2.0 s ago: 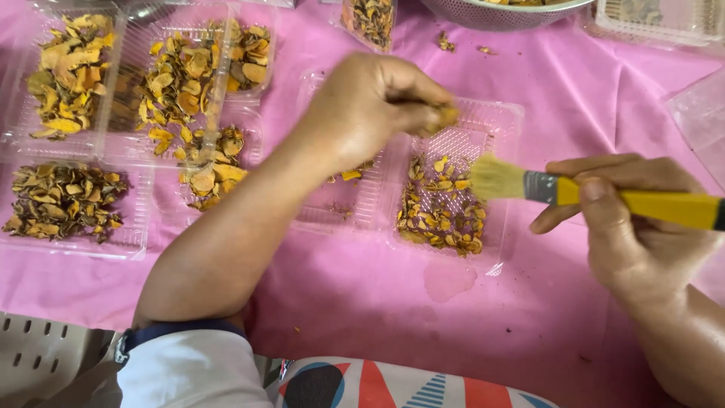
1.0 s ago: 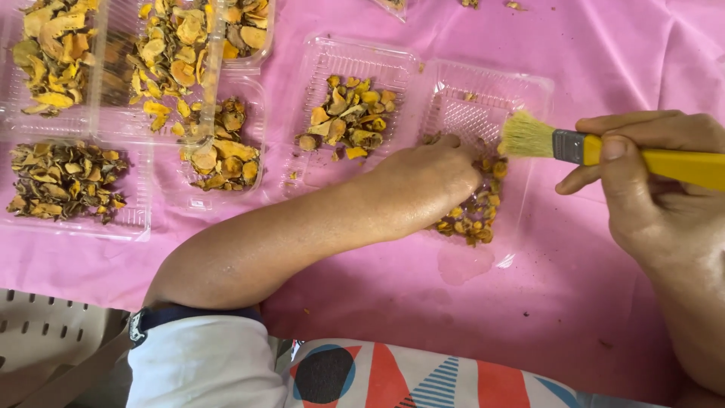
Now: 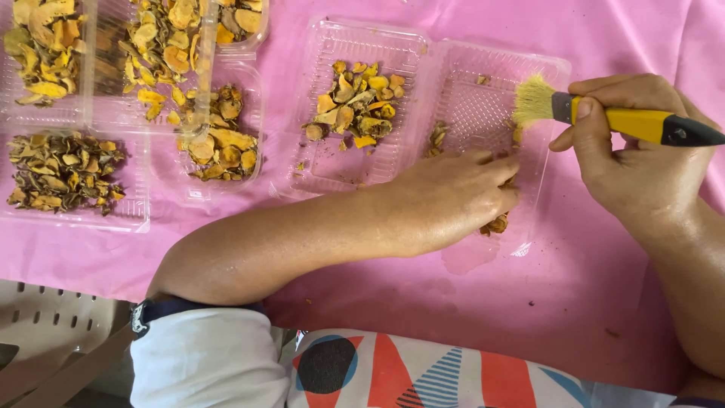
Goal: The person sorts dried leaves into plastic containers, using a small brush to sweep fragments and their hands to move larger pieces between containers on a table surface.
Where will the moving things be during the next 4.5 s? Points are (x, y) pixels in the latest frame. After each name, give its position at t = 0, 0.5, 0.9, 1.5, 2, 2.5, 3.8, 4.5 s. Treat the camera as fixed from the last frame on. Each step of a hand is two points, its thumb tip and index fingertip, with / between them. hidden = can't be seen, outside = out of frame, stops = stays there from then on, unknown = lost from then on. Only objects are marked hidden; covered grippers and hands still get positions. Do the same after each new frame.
yellow-handled paintbrush: (617, 119) (617, 114) (611, 117) (683, 141) (666, 178) (667, 150) (624, 115) (622, 113)
left hand: (470, 201)/(483, 210) (444, 205)/(461, 220) (436, 211)/(441, 218) (492, 121)/(502, 102) (495, 107)/(497, 89) (497, 106)/(500, 83) (421, 212)/(436, 220) (436, 223)/(430, 239)
right hand: (587, 97)/(580, 100) (591, 98)/(593, 91) (586, 98)/(587, 91) (681, 127)/(677, 118) (631, 154)/(594, 150) (646, 126)/(623, 123) (594, 97)/(574, 114) (596, 97)/(596, 94)

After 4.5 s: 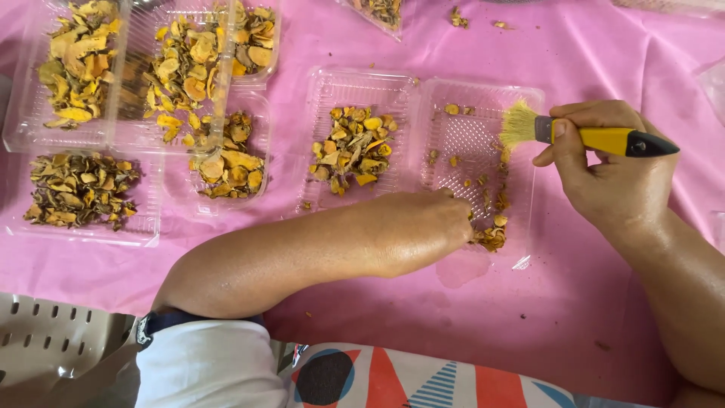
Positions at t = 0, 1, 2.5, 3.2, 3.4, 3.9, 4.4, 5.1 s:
yellow-handled paintbrush: (589, 135) (636, 164) (600, 146) (582, 133) (586, 131) (583, 135) (623, 147) (628, 175)
pinch of dried yellow slices: hidden hidden hidden hidden hidden hidden (473, 196) (473, 146)
left hand: (429, 235)/(424, 249) (478, 143)/(487, 130) (421, 133)/(439, 128) (485, 197)/(507, 157) (486, 221)/(499, 213) (441, 229)/(439, 247) (452, 200)/(471, 201) (482, 158)/(490, 140)
right hand: (566, 121)/(566, 119) (621, 145)/(594, 145) (569, 128)/(549, 150) (558, 124)/(562, 116) (561, 121)/(565, 115) (556, 125)/(562, 119) (607, 130)/(594, 130) (615, 161)/(604, 156)

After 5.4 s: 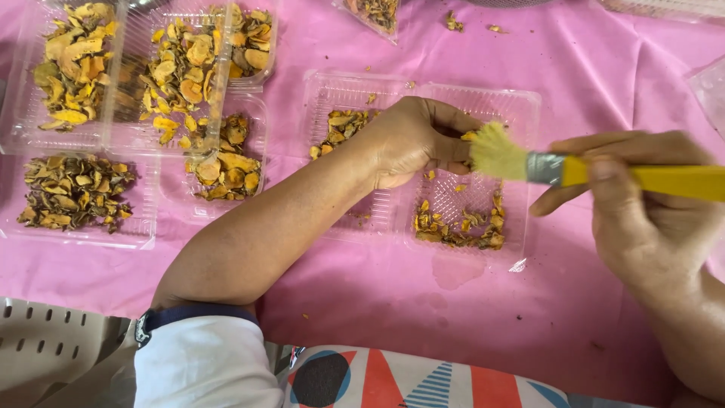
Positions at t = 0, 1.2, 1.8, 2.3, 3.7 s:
yellow-handled paintbrush: (612, 175) (605, 155) (575, 159) (566, 165) (554, 146)
left hand: (475, 154)/(484, 133) (438, 141)/(439, 133) (438, 123)/(434, 134) (411, 162)/(421, 147) (421, 272)/(465, 264)
right hand: (598, 162)/(581, 158) (570, 140)/(558, 143) (548, 149)/(536, 150) (541, 154)/(539, 154) (505, 153)/(505, 142)

